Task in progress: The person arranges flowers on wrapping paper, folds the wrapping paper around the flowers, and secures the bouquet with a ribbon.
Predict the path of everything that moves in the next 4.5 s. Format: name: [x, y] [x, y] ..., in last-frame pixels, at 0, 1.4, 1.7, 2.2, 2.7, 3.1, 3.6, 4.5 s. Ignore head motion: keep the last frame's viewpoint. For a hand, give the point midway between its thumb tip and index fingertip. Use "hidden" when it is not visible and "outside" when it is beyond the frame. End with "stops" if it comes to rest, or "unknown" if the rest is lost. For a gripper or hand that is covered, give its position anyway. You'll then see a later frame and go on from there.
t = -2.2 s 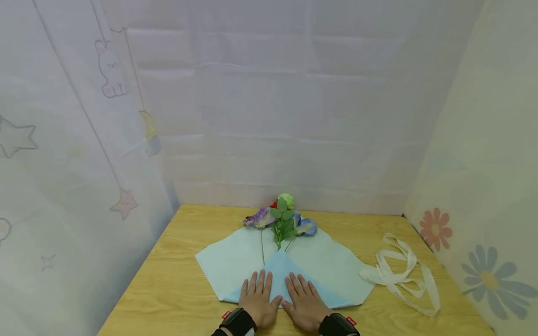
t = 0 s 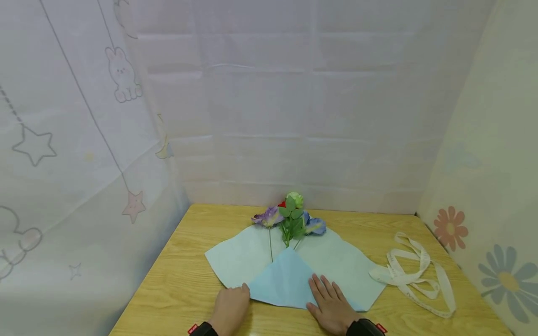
light blue wrapping paper: [291, 267] [290, 267] [290, 267] [291, 267] [308, 263] stops
left hand: [249, 298] [248, 285] [241, 272] [250, 261] [301, 275] [316, 295] [318, 298] [310, 292]

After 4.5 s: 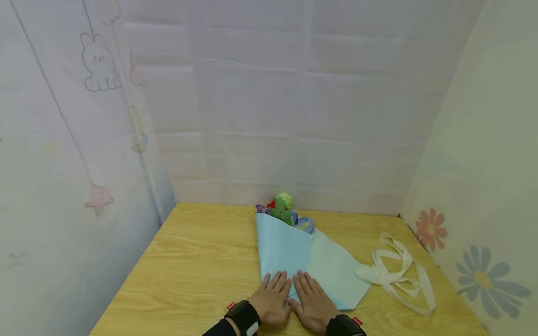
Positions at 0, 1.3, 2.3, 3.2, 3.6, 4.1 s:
light blue wrapping paper: [299, 261] [299, 265] [296, 263] [294, 263] [288, 259] hidden
left hand: [299, 292] [274, 237] [291, 287] stops
right hand: [297, 290] [293, 293] [298, 290] [347, 288] [319, 278] unknown

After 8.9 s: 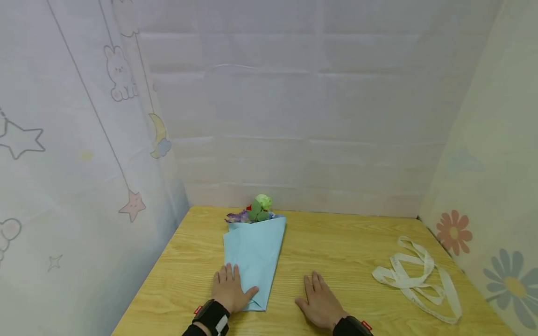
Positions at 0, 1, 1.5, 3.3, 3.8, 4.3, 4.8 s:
light blue wrapping paper: [254, 256] [219, 251] stops
bunch of artificial flowers: [256, 212] [223, 209] stops
white ribbon: [417, 281] [417, 281] [417, 281] [403, 283] [354, 269] [315, 274] [311, 276]
left hand: [251, 279] [215, 274] [213, 272] [215, 272] [233, 257] [306, 257] [293, 247]
right hand: [307, 289] [321, 283] [404, 288] [415, 293] [363, 257] [322, 259] [334, 247]

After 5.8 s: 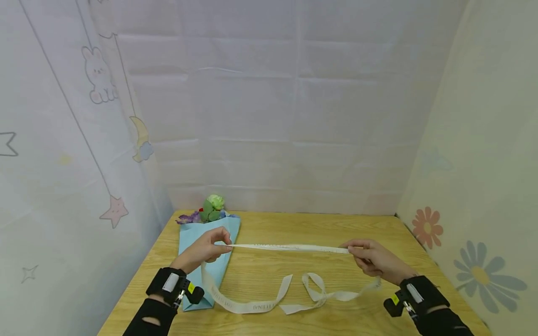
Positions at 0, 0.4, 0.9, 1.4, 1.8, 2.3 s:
white ribbon: [288, 247] [286, 245] [286, 246] [281, 249] [281, 255] [286, 260]
left hand: [235, 247] [232, 241] [227, 242] [225, 241] [233, 239] [232, 254]
right hand: [351, 251] [345, 258] [346, 253] [340, 272] [339, 265] [351, 260]

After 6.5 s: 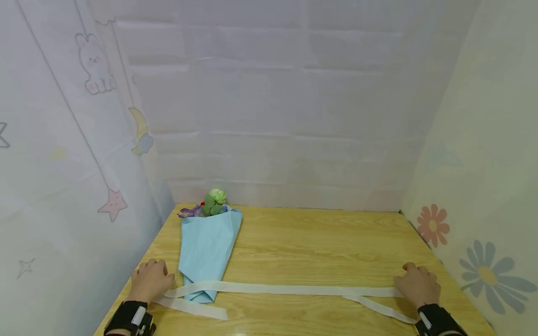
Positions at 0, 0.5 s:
left hand: [174, 277] [189, 247]

